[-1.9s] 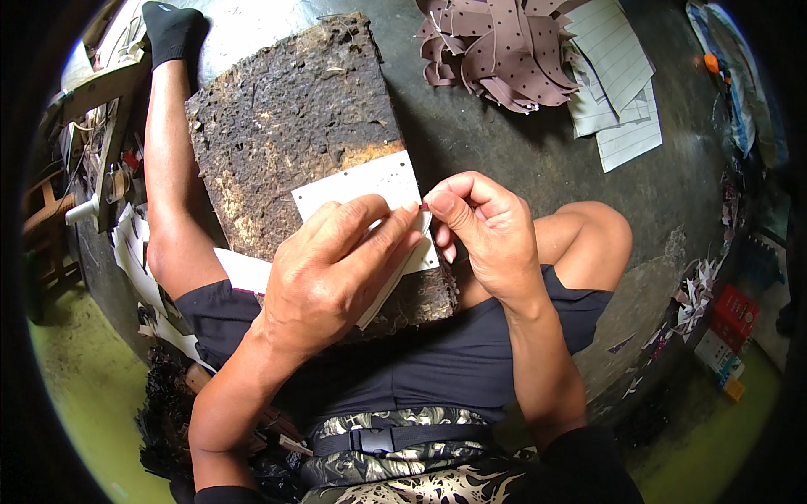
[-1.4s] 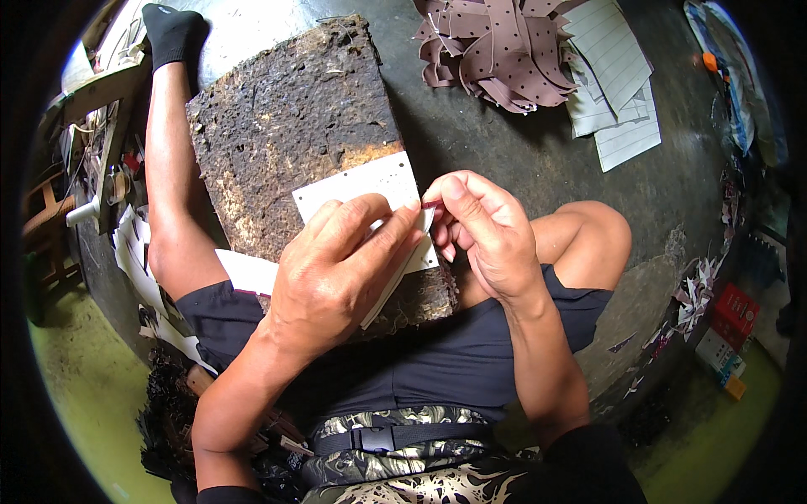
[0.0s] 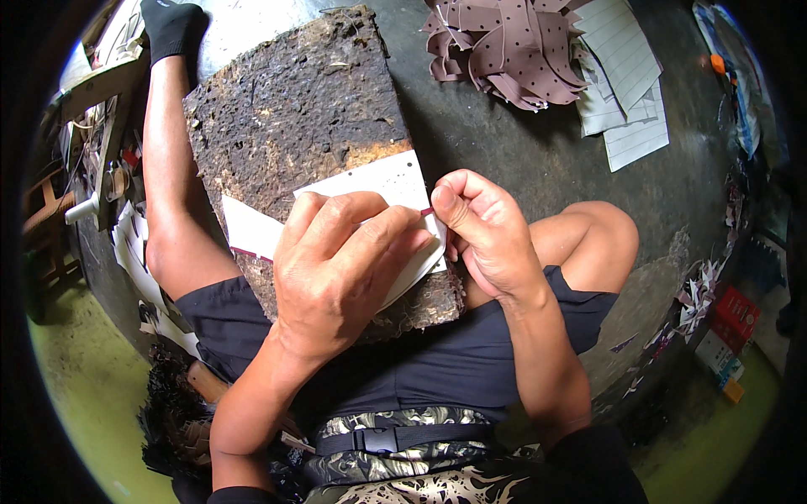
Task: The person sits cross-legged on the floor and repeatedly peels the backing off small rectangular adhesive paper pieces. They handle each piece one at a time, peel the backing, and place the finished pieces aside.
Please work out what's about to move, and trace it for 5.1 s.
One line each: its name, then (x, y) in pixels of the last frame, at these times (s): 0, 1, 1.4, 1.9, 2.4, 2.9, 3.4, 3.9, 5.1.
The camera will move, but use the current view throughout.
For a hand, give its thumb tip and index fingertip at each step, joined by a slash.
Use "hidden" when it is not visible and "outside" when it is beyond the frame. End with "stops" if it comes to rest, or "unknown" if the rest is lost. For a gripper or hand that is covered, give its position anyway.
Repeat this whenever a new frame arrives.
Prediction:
maroon polka-dot fabric piece with white backing: (410, 267) (416, 267) (424, 260) (430, 259) (436, 253) (443, 243) (452, 232) (465, 205) (465, 191)
right hand: (442, 183)/(430, 199) (438, 187)/(443, 201) (441, 185)/(461, 177) (426, 198)/(431, 197) (425, 192)/(438, 187) (433, 183)/(449, 174) (432, 178)/(457, 164) (488, 146)/(522, 125) (443, 188)/(492, 140)

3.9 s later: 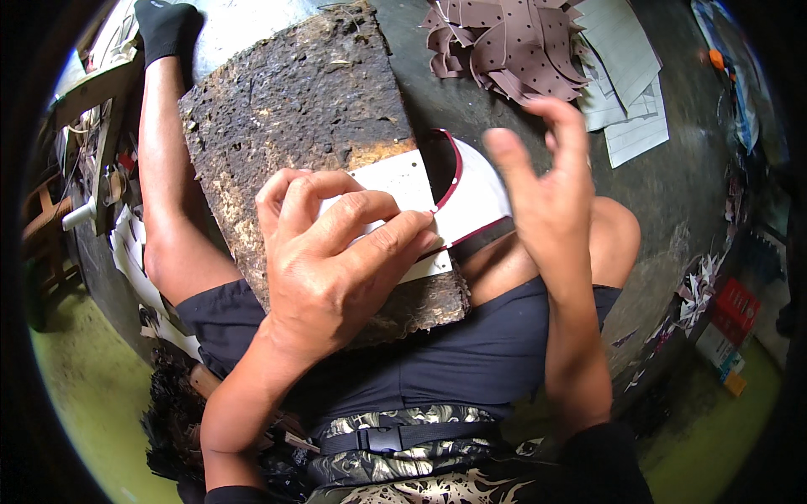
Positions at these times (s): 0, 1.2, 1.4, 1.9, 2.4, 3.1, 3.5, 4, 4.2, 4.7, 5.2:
maroon polka-dot fabric piece with white backing: (469, 204) (468, 190) (468, 191) (472, 190) (478, 188) (570, 188) (468, 245) (521, 230) (599, 78) (525, 45) (525, 45)
left hand: (410, 242)/(421, 217) (414, 250)/(413, 225) (412, 252)/(412, 225) (414, 248)/(413, 225) (419, 245)/(415, 227) (479, 277)/(478, 257) (460, 230)/(482, 196) (453, 317)/(434, 207) (381, 353)/(386, 268) (132, 292)/(129, 280) (150, 252)/(140, 260)
right hand: (491, 144)/(525, 123) (447, 187)/(495, 138) (447, 186)/(492, 141) (451, 183)/(490, 144) (459, 179)/(497, 146) (554, 188)/(615, 167) (500, 358)/(481, 367) (578, 186)/(578, 174) (642, 45)/(633, 43) (601, 104)/(600, 92) (575, 164)/(572, 147)

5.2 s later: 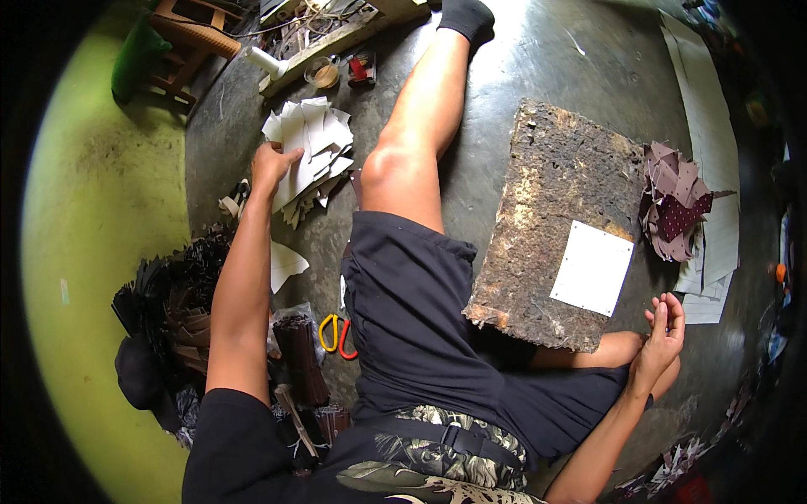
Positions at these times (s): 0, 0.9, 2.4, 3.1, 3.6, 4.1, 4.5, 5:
maroon polka-dot fabric piece with white backing: (298, 145) (340, 139) (521, 251) (521, 254) (580, 304) (575, 312) (572, 320) (575, 322)
left hand: (300, 151)/(280, 148) (340, 125)/(351, 115) (586, 299)/(610, 280) (588, 299)/(605, 283) (583, 300)/(603, 284) (580, 301)/(603, 286) (581, 303)/(600, 290) (579, 305)/(600, 293)
right hand: (664, 304)/(665, 294) (652, 305)/(654, 292) (612, 275)/(602, 278) (614, 269)/(600, 278) (615, 265)/(597, 277) (614, 260)/(597, 273) (612, 254)/(598, 266) (607, 249)/(599, 262)

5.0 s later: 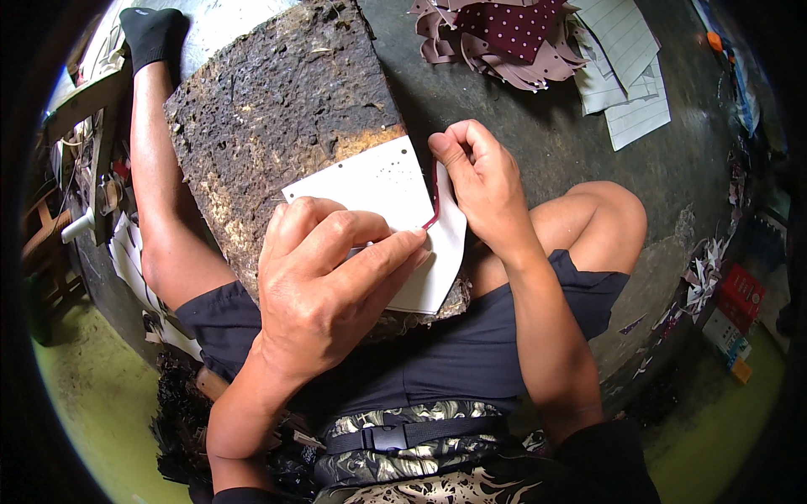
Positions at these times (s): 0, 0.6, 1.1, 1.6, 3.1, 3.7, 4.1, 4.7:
maroon polka-dot fabric piece with white backing: (429, 271) (447, 247) (448, 247) (451, 247) (460, 229) (443, 244) (448, 235) (450, 229)
left hand: (406, 260)/(416, 235) (419, 254)/(420, 229) (411, 260)/(417, 230) (415, 258)/(416, 231) (417, 255)/(419, 229) (412, 238)/(413, 213) (409, 236)/(412, 212) (401, 240)/(414, 214)
right hand: (432, 134)/(440, 152) (441, 201)/(502, 132) (440, 188)/(487, 128) (435, 200)/(485, 130) (451, 186)/(473, 167) (421, 200)/(432, 194) (436, 189)/(434, 196) (443, 188)/(438, 195)

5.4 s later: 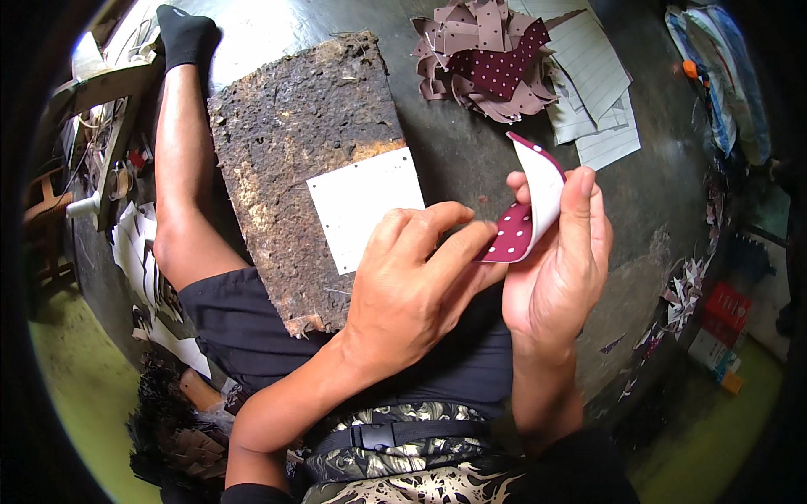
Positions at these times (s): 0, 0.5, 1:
maroon polka-dot fabric piece with white backing: (532, 214) (425, 345) (429, 256)
left hand: (479, 270)/(476, 227) (445, 337)/(418, 227) (411, 226)/(411, 196)
right hand: (580, 181)/(556, 182) (444, 287)/(451, 215) (421, 200)/(418, 192)

